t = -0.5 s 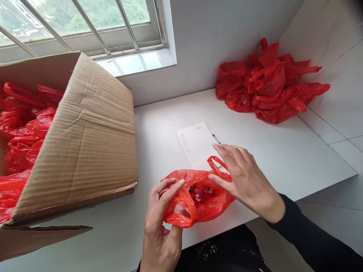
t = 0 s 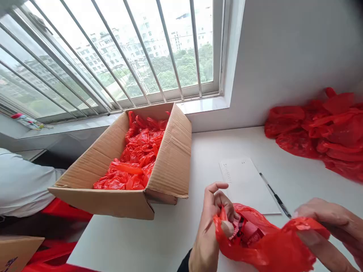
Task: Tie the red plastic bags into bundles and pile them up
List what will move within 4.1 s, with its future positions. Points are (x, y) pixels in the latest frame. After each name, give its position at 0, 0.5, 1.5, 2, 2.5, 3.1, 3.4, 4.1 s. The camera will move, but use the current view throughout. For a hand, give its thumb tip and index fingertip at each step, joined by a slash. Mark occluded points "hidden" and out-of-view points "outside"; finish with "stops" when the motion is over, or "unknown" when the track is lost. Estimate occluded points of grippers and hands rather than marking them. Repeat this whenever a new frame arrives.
red plastic bag: (262, 243) (245, 240) (242, 253) (237, 216) (242, 231) (231, 227) (233, 232) (239, 233)
left hand: (234, 221)/(227, 190) (256, 232)/(251, 224) unknown

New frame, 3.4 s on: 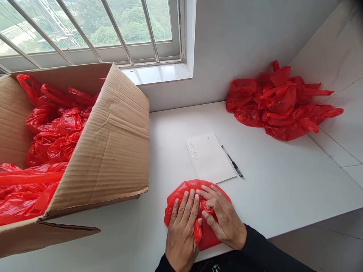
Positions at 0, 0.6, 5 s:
red plastic bag: (199, 213) (203, 218) (71, 130)
left hand: (195, 219)/(199, 198) (174, 225)/(193, 210) (78, 112)/(69, 111)
right hand: (205, 213)/(203, 208) (229, 181)/(224, 186) unknown

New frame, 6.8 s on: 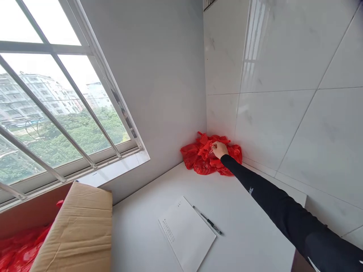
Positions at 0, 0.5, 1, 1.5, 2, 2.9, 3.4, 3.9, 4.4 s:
red plastic bag: (213, 153) (202, 204) outside outside outside outside outside outside outside
right hand: (210, 145)/(211, 144) (205, 191)/(203, 192) outside outside outside (227, 270)/outside outside (221, 267)/(213, 261) outside

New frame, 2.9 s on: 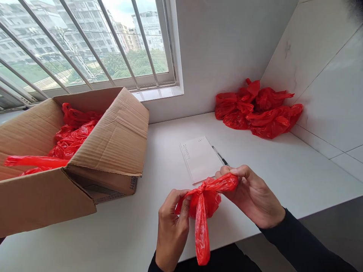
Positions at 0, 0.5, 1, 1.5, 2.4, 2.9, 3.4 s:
red plastic bag: (201, 202) (204, 196) (194, 199) (191, 203) (199, 199) (198, 198) (191, 206)
left hand: (191, 197)/(196, 196) (203, 202)/(204, 186) (192, 199)/(190, 190) (180, 207)/(182, 196) (204, 214)/(195, 197) (162, 200)/(162, 201) (177, 206)/(166, 206)
right hand: (230, 170)/(238, 185) (221, 169)/(227, 184) (223, 168)/(217, 165) (211, 187)/(215, 194) (223, 181)/(222, 188) (244, 182)/(243, 183) (206, 214)/(202, 223)

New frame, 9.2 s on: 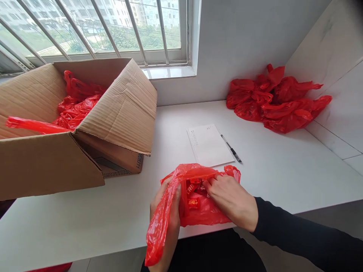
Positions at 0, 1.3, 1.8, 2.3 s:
red plastic bag: (197, 198) (195, 159) (189, 162) (192, 173)
left hand: (181, 188)/(176, 180) (209, 161)/(208, 143) (182, 143)/(199, 157) (192, 176)/(203, 165)
right hand: (221, 192)/(215, 195) (201, 155)/(194, 146) unknown

